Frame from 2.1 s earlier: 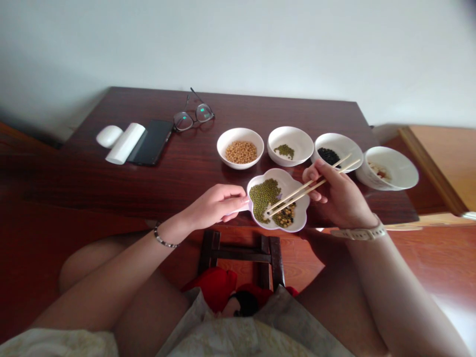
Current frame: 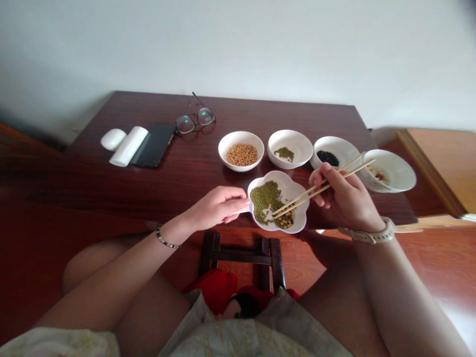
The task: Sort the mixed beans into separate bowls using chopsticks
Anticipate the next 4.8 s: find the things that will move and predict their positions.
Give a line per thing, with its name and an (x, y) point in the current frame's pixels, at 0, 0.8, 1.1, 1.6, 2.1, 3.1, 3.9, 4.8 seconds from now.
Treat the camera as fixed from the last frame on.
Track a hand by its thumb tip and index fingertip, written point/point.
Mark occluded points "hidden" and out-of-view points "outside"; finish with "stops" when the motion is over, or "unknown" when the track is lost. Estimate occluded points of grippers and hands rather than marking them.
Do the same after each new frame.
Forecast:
pair of wooden chopsticks: (321, 186) (320, 189) (324, 187) (331, 184) (335, 192) (320, 192) stops
right hand: (323, 162)/(317, 186) (320, 165)/(314, 187) (326, 161)/(321, 185) (340, 159)/(337, 177) (345, 171)/(337, 187) (323, 169)/(315, 190) (326, 170)/(319, 190) (321, 174)/(312, 196)

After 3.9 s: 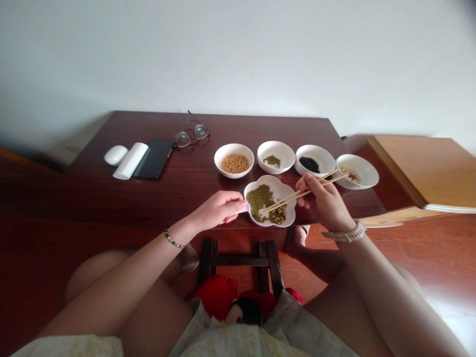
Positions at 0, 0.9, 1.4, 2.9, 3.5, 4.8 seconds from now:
pair of wooden chopsticks: (303, 192) (300, 194) (299, 195) (301, 195) (300, 195) (365, 160)
right hand: (305, 173)/(302, 190) (300, 176)/(296, 195) (296, 176)/(293, 196) (299, 176)/(295, 195) (300, 176)/(296, 194) (381, 139)/(365, 158)

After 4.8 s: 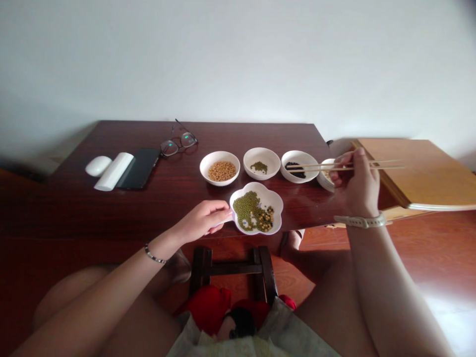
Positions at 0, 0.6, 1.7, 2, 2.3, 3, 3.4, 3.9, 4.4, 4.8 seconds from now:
pair of wooden chopsticks: (344, 167) (313, 182) (311, 181) (309, 184) (308, 185) (310, 185) (301, 189) stops
right hand: (356, 147)/(344, 164) (305, 166)/(301, 185) (306, 165)/(303, 184) (305, 167)/(302, 186) (303, 168)/(301, 186) (307, 167)/(303, 185) (300, 171)/(295, 189) (295, 172)/(293, 190) stops

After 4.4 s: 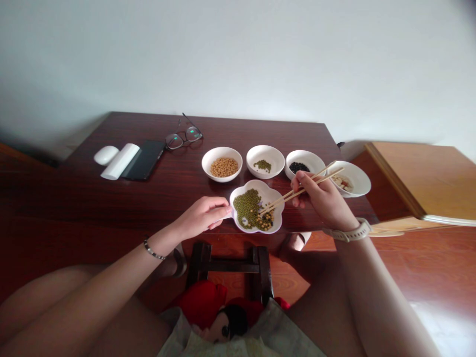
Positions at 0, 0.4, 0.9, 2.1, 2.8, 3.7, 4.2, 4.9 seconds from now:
pair of wooden chopsticks: (300, 189) (300, 190) (300, 190) (298, 191) (290, 193) stops
right hand: (298, 171)/(294, 191) (297, 171)/(294, 191) (297, 171)/(294, 191) (297, 172)/(293, 191) (287, 175)/(284, 194) (290, 173)/(287, 192) stops

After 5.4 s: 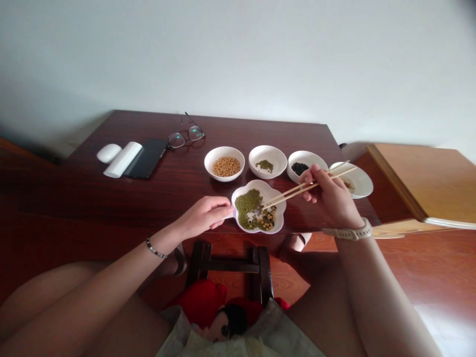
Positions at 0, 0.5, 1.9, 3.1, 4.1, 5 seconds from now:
pair of wooden chopsticks: (308, 185) (354, 163) (295, 190) (297, 188) (300, 184) (278, 155)
right hand: (312, 164)/(308, 183) (369, 143)/(356, 160) (298, 169)/(295, 187) (300, 166)/(297, 185) (303, 162)/(302, 180) (288, 135)/(282, 154)

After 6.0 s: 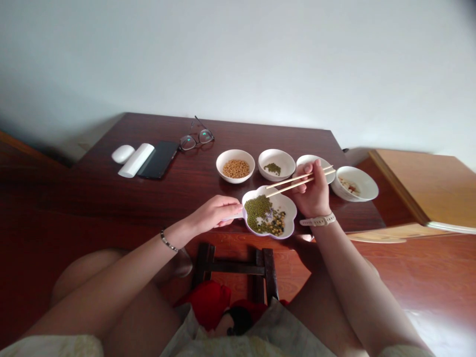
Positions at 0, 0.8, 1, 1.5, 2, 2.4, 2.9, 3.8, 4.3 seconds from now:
pair of wooden chopsticks: (295, 183) (302, 183) (304, 183) (295, 188) (293, 189) (291, 189) (290, 190) (290, 190) (300, 184)

